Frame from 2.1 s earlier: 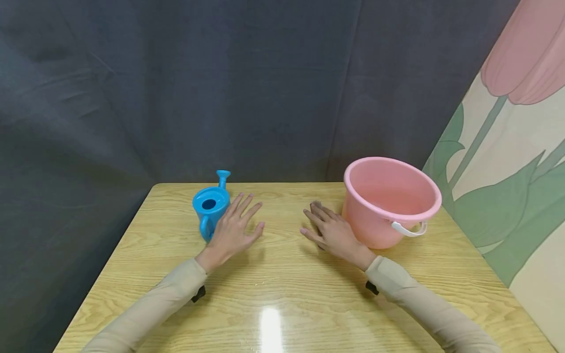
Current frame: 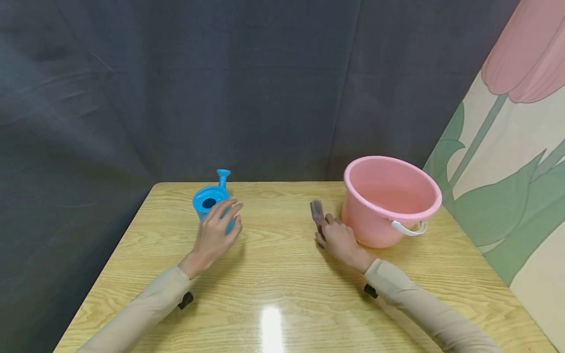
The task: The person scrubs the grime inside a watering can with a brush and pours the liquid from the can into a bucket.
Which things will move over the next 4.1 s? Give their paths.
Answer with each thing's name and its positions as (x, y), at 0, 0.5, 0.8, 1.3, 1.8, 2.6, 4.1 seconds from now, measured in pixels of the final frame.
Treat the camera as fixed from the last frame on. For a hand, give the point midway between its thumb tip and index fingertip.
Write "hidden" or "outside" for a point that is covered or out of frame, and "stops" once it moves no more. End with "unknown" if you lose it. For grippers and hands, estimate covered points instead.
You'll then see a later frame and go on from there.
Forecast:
left hand: (247, 211) (237, 211) (230, 210) (223, 211) (214, 213) (213, 216) (212, 218)
right hand: (325, 231) (329, 232) (329, 233) (329, 235) (329, 236) (329, 236) (330, 242)

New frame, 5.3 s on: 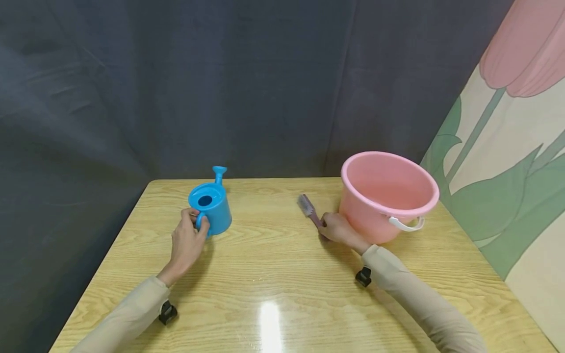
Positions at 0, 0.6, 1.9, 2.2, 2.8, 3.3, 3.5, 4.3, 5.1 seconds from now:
blue watering can: (211, 207) (211, 207) (210, 206) (211, 206) (212, 206) (220, 204) (223, 203) (239, 203) (252, 200)
left hand: (208, 215) (209, 216) (209, 216) (209, 217) (207, 215) (213, 211) (216, 210) (232, 209) (246, 206)
right hand: (328, 229) (333, 227) (322, 219) (323, 219) (325, 217) stops

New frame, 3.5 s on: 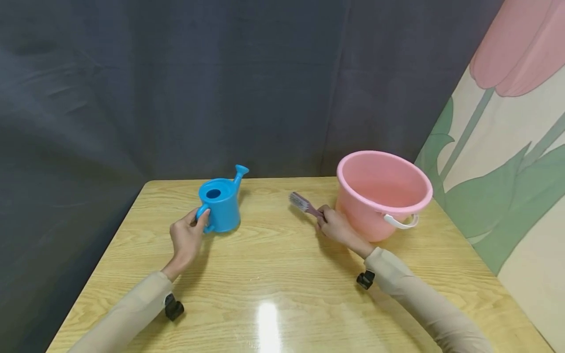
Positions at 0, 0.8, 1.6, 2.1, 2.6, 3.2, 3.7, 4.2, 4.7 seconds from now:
blue watering can: (220, 203) (236, 203) (249, 199) (255, 200) (259, 199) (263, 202) (266, 202) stops
mauve scrub brush: (311, 209) (311, 206) (311, 206) (312, 205) (313, 204) (312, 203) (306, 202) (302, 200) (296, 198)
left hand: (213, 210) (229, 208) (243, 205) (249, 205) (254, 207) (258, 208) (261, 210) stops
right hand: (324, 217) (325, 213) (325, 215) (327, 214) (328, 213) (326, 213) (321, 211) (318, 208) (314, 202)

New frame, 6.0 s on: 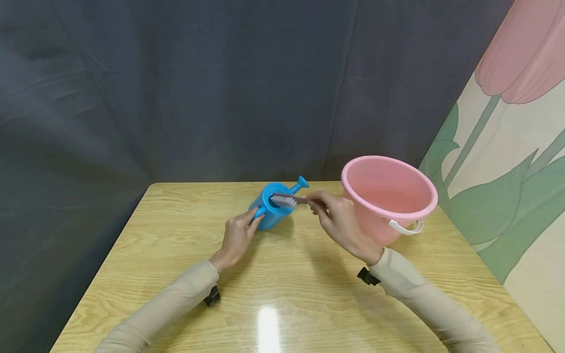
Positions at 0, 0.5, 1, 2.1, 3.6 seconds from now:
right hand: (313, 201) (314, 199) (312, 197) (311, 195) (305, 192)

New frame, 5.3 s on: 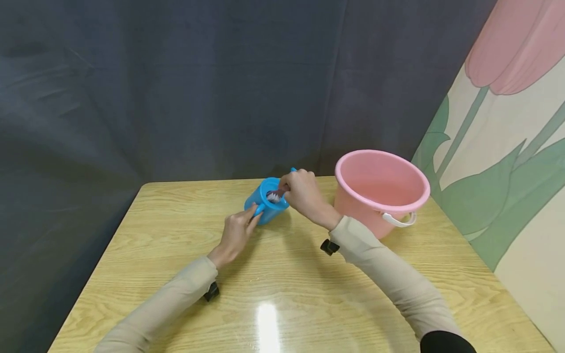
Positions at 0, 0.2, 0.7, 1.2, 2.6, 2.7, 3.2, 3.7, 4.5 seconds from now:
right hand: (293, 188) (290, 187) (287, 187) (286, 188) (281, 192) (280, 193) (283, 188) (282, 193) (291, 189)

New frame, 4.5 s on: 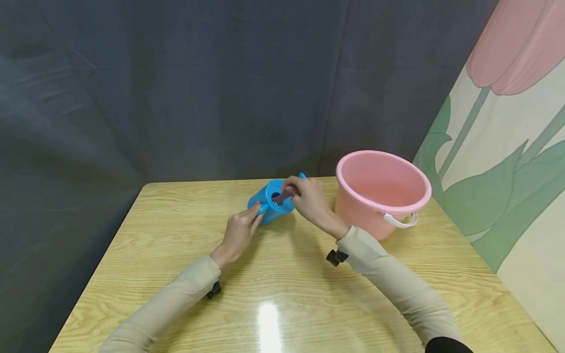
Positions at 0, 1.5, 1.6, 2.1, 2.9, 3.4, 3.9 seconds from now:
right hand: (293, 189) (284, 197) (285, 197) (292, 190) (288, 199) (290, 193) (285, 198)

